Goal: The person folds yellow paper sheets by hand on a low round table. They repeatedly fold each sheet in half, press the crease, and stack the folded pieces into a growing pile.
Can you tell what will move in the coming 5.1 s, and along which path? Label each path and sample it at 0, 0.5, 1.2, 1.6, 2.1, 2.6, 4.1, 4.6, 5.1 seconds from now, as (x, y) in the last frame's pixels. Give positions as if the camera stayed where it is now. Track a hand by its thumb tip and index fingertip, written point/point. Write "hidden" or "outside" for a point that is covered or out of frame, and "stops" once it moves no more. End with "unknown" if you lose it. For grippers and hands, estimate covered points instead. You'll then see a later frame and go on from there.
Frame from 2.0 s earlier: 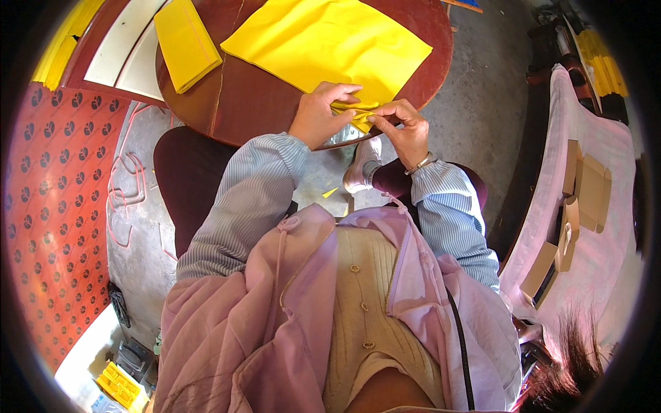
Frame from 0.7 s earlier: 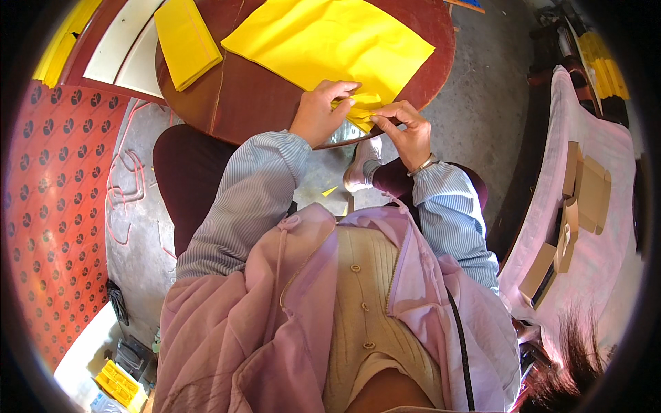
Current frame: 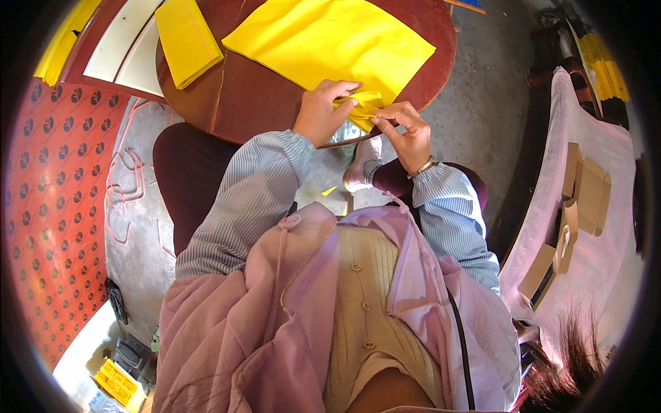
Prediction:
yellow paper sheets (thin bunch): (329, 46) (330, 46) (329, 46) (330, 46) (329, 47) (328, 47) (332, 39) (335, 55) (344, 51)
stack of flat yellow paper sheets: (329, 50) (329, 50) (329, 50) (329, 50) (329, 50) (329, 50) (332, 42) (335, 57) (343, 51)
left hand: (352, 102)/(356, 85) (350, 108)/(359, 88) (352, 112)/(360, 86) (354, 108)/(358, 87) (352, 103)/(357, 86) (350, 109)/(359, 87) (353, 108)/(357, 89) (328, 96)/(342, 82) (254, 73)/(269, 67)
right hand: (374, 122)/(377, 113) (373, 119)/(378, 114) (375, 125)/(381, 109) (375, 123)/(384, 106) (375, 123)/(375, 115) (371, 119)/(376, 112) (374, 119)/(371, 96) (398, 125)/(391, 114) (409, 134)/(400, 122)

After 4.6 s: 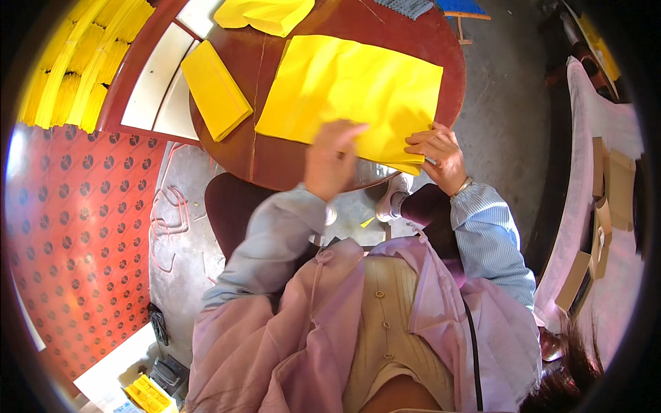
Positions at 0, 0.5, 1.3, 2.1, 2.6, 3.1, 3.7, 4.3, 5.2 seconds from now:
stack of flat yellow paper sheets: (353, 101) (361, 97) (362, 100) (349, 142) stops
left hand: (351, 141)/(361, 127) (282, 123)/(295, 116) (311, 93)/(314, 75) (298, 93)/(307, 89) (279, 54)/(308, 73) (298, 105)/(304, 88) (299, 86)/(299, 74) (298, 89)/(297, 76) (293, 97)/(278, 72)
right hand: (420, 158)/(412, 149) (431, 166)/(421, 155) (428, 173)/(423, 161) (438, 161)/(431, 146) (443, 128)/(443, 124) (433, 148)/(437, 130) (434, 134)/(449, 119) (428, 139)/(448, 116) (429, 136)/(451, 111)

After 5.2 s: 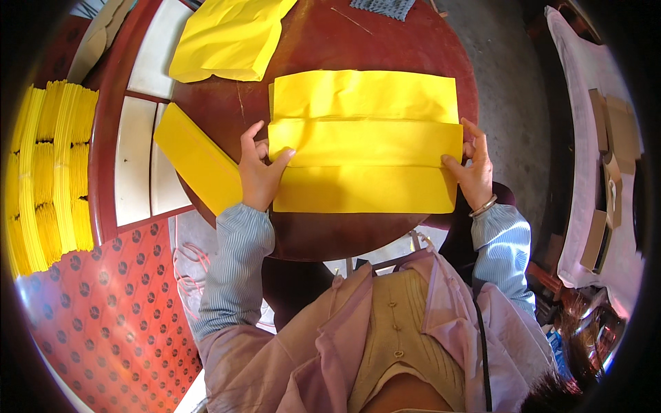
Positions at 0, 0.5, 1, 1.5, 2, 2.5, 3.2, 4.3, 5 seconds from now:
yellow paper sheets (thin bunch): (365, 134) (365, 136) (365, 131) (367, 118) (365, 122) (356, 115) (399, 137) (372, 140) (369, 139)
left hand: (289, 151)/(262, 125) (290, 155)/(259, 124) (318, 147)/(312, 123) (343, 139)/(315, 109) (335, 141)/(296, 114) (306, 140)/(302, 136) (346, 201)/(327, 102) (398, 145)/(402, 111) (400, 155)/(410, 124)
right hand: (443, 156)/(461, 123) (439, 156)/(457, 119) (434, 151)/(452, 112) (346, 155)/(342, 121) (409, 145)/(414, 115) (401, 139)/(406, 110) (503, 33)/(432, 9) (461, 125)/(452, 105) (449, 156)/(428, 145)

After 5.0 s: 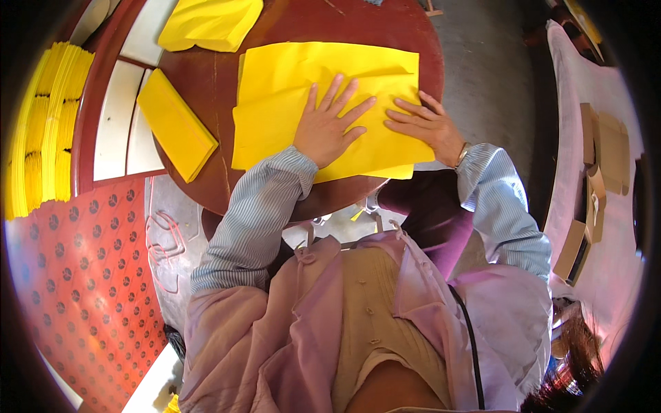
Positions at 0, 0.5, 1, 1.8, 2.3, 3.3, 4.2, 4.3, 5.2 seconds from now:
yellow paper sheets (thin bunch): (330, 112) (325, 112) (329, 102) (325, 105) (325, 104) (329, 104) (337, 93) (338, 94) (330, 101)
left hand: (360, 129)/(372, 100) (261, 182)/(274, 148) (263, 147)/(239, 116) (261, 146)/(233, 115) (265, 147)/(234, 115) (267, 141)/(239, 103) (327, 111)/(305, 80) (327, 111)/(305, 80) (329, 121)/(305, 87)
right hand: (411, 135)/(389, 121) (411, 137)/(396, 124) (420, 110)/(416, 102) (411, 113)/(423, 87) (413, 114)/(423, 86) (417, 117)/(429, 78) (420, 99)/(446, 77) (418, 101)/(443, 79) (336, 116)/(334, 83)

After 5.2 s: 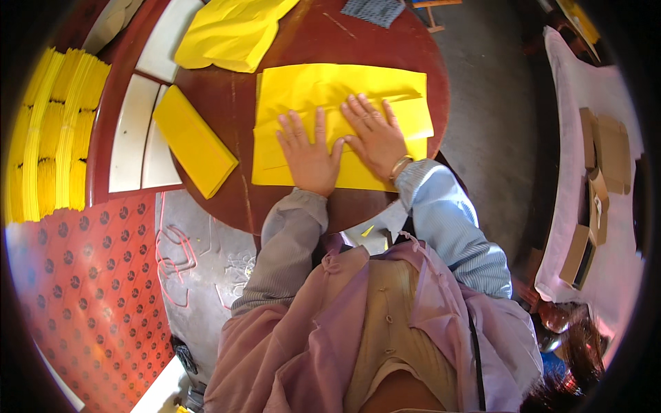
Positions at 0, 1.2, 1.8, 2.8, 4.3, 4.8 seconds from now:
left hand: (342, 141)/(320, 109) (309, 163)/(304, 138) (318, 148)/(305, 119) (316, 154)/(313, 145) (333, 152)/(323, 147) (324, 161)/(324, 155)
right hand: (349, 137)/(347, 105) (357, 137)/(364, 101) (351, 146)/(352, 115) (360, 148)/(360, 140) (396, 152)/(400, 148) (361, 159)/(360, 144)

